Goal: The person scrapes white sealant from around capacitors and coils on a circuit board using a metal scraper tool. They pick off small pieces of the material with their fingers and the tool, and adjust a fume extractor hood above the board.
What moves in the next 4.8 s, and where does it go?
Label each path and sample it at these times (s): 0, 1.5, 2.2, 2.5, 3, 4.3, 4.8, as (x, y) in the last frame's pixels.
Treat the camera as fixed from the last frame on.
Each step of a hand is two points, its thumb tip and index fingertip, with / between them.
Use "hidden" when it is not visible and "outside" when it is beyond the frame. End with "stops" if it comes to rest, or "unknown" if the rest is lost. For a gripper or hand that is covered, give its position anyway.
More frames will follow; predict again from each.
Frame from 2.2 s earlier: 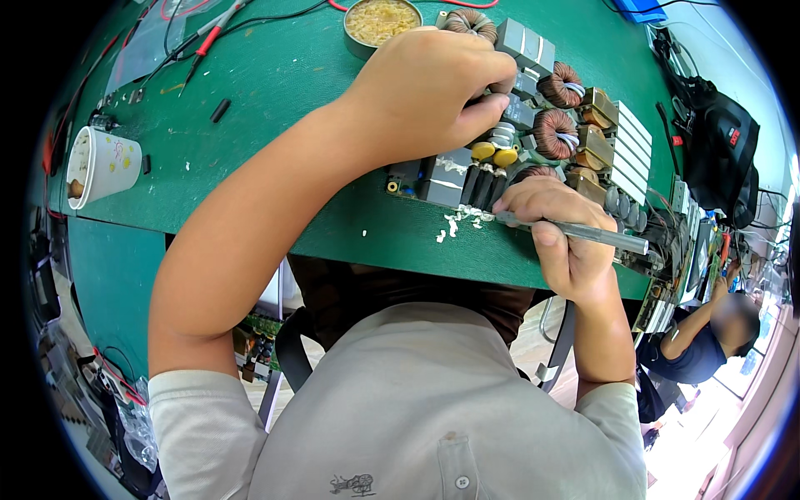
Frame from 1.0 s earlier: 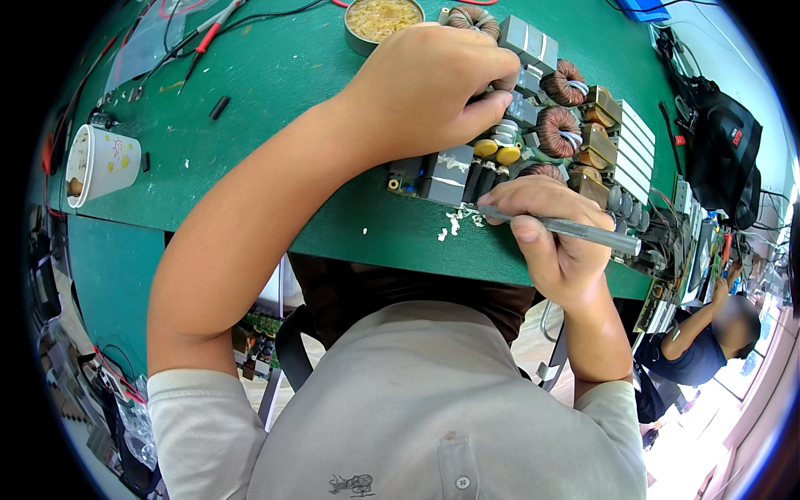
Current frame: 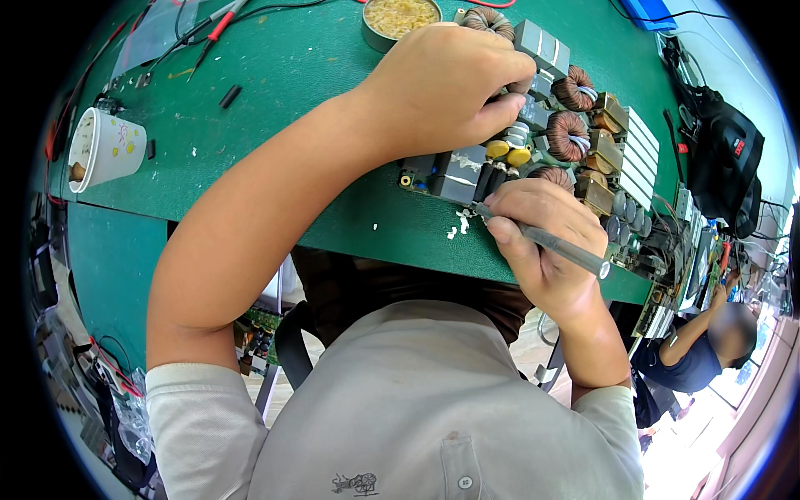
metal scraper knife: (541, 237) (544, 230) (546, 226) (545, 222) (628, 222) (558, 226) (536, 229)
left hand: (514, 99)/(504, 88) (516, 98)/(509, 86) (514, 98)/(507, 86) (510, 99)/(505, 87) (550, 187)/(556, 166) (548, 99)/(539, 81) (547, 103)/(531, 83)
right hand: (476, 219)/(497, 208) (497, 229)/(504, 204) (491, 224)/(506, 203) (491, 224)/(505, 202) (596, 225)/(593, 199) (503, 224)/(516, 205) (489, 225)/(501, 208)

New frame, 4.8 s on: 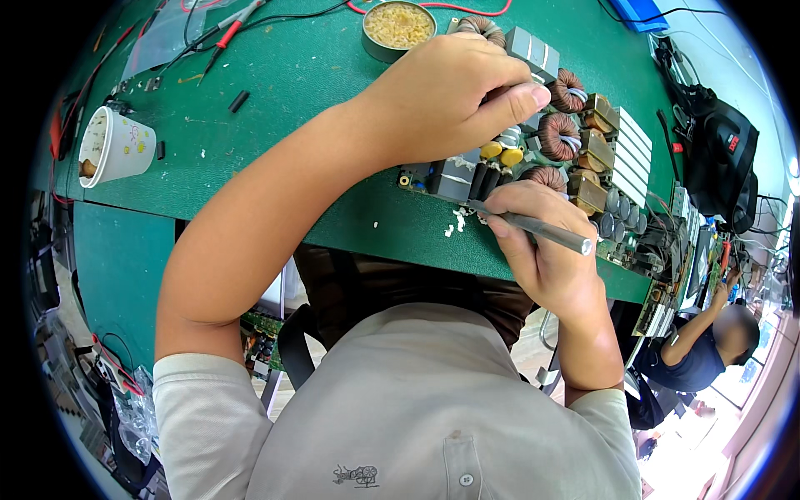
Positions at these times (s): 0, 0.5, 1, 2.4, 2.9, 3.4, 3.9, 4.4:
metal scraper knife: (530, 225) (532, 219) (546, 227) (545, 207) (553, 228) (547, 238) (545, 206) (547, 240)
left hand: (537, 105)/(522, 88) (536, 107)/(514, 93) (536, 107)/(511, 96) stops
right hand: (485, 222)/(495, 205) (489, 222)/(491, 209) (502, 226)/(504, 211) (502, 210)/(499, 198) (512, 225)/(508, 213) (504, 231)/(503, 213) (504, 219)/(499, 202) (503, 234)/(501, 218)

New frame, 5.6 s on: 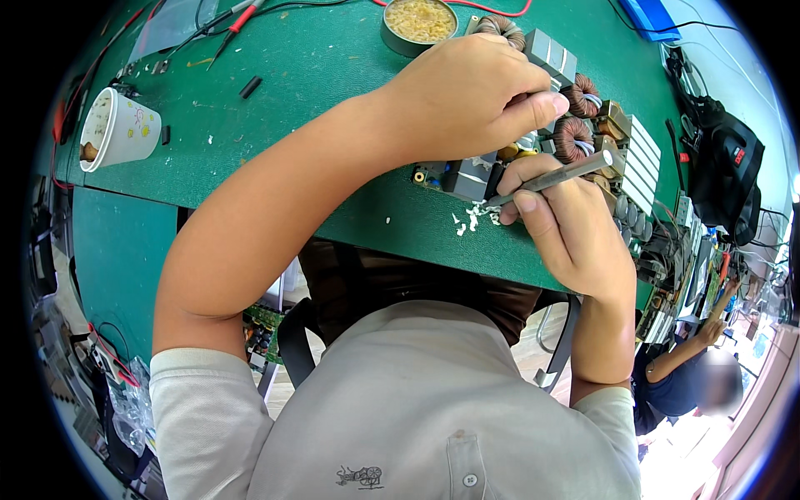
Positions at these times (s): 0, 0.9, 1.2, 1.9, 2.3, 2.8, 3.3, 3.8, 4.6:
metal scraper knife: (552, 177) (545, 223) (552, 210) (558, 230) (562, 222) (564, 230) (555, 243) (557, 227) (549, 235)
right hand: (516, 200)/(509, 190) (500, 227)/(501, 207) (510, 221)/(504, 202) (515, 225)/(514, 209) (516, 221)/(514, 206) (523, 222)/(517, 209) (506, 231)/(511, 216) (510, 226)/(510, 209) (504, 231)/(504, 211)

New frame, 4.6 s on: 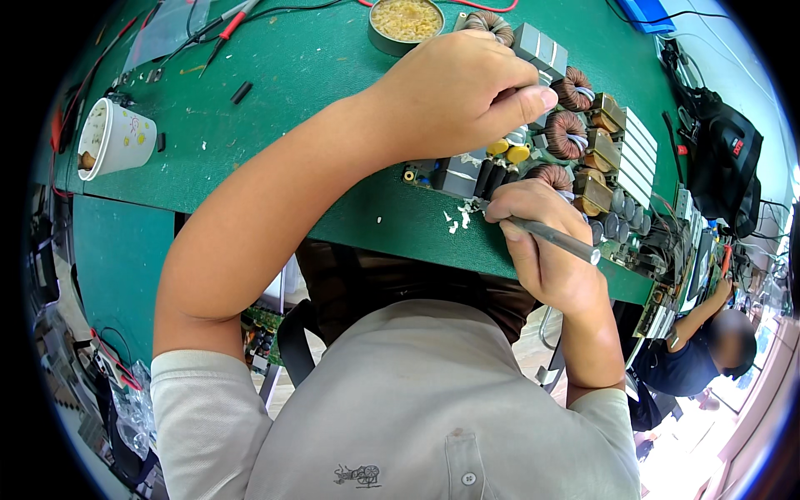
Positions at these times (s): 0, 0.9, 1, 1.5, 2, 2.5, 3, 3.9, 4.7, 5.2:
metal scraper knife: (542, 231) (613, 201) (612, 188) (571, 171) (562, 209) (514, 166) (458, 181) (424, 169) (476, 146) hidden
left hand: (541, 106)/(514, 95) (528, 97)/(515, 87) (527, 97)/(516, 87) (517, 103)/(520, 92) (521, 98)/(519, 89) (575, 153)/(541, 113) (476, 188)/(488, 154) (455, 172)/(454, 153) (485, 172)/(487, 137) unknown
right hand: (496, 228)/(496, 208) (570, 195)/(565, 185) (569, 191)/(563, 180) (529, 177)/(534, 165) (514, 205)/(517, 169) (496, 189)/(492, 156) (610, 264)/(633, 234) (580, 277)/(607, 261) (646, 296)/(676, 270) unknown

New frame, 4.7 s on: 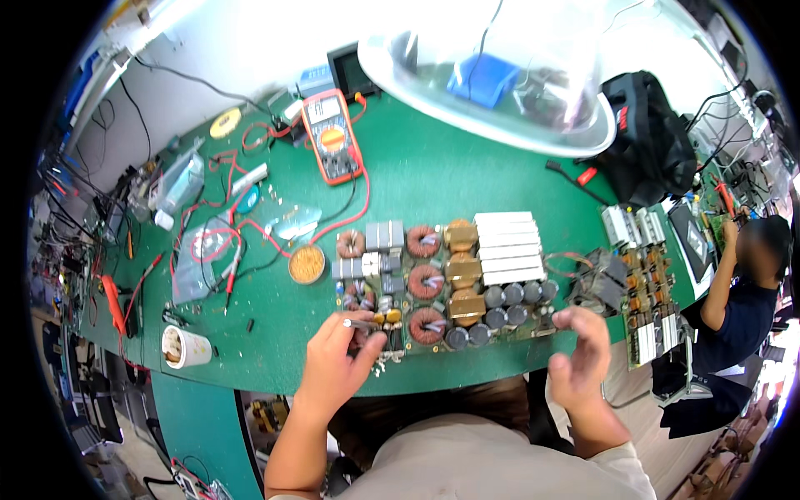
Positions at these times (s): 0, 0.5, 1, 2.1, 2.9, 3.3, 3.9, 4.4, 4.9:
metal scraper knife: (362, 324) hidden hidden hidden (361, 341) (337, 346) (334, 345) (353, 349) (335, 359)
clear fume extractor hood: (494, 77) (494, 77) (556, 31) hidden hidden hidden hidden hidden hidden
left hand: (376, 335)/(367, 315) (397, 171)/(378, 91) (416, 45)/outside unknown
right hand: (553, 352)/(573, 312) (552, 157)/(601, 87) (682, 100)/(674, 51) unknown

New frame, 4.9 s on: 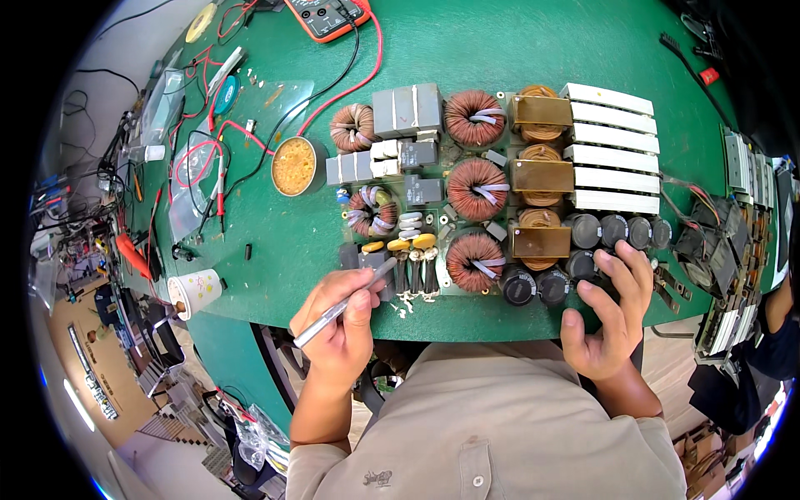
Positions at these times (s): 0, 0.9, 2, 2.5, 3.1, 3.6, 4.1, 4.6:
metal scraper knife: (344, 304) (319, 303) (382, 327) (347, 315) (353, 308) (390, 326) (341, 292) (355, 309)
left hand: (365, 291)/(364, 273) (338, 294)/(346, 277) (399, 298)/(392, 280) (367, 305)/(364, 288) (390, 293)/(380, 275) (414, 294)/(410, 281) (370, 277)/(372, 266) (386, 285)/(381, 275)

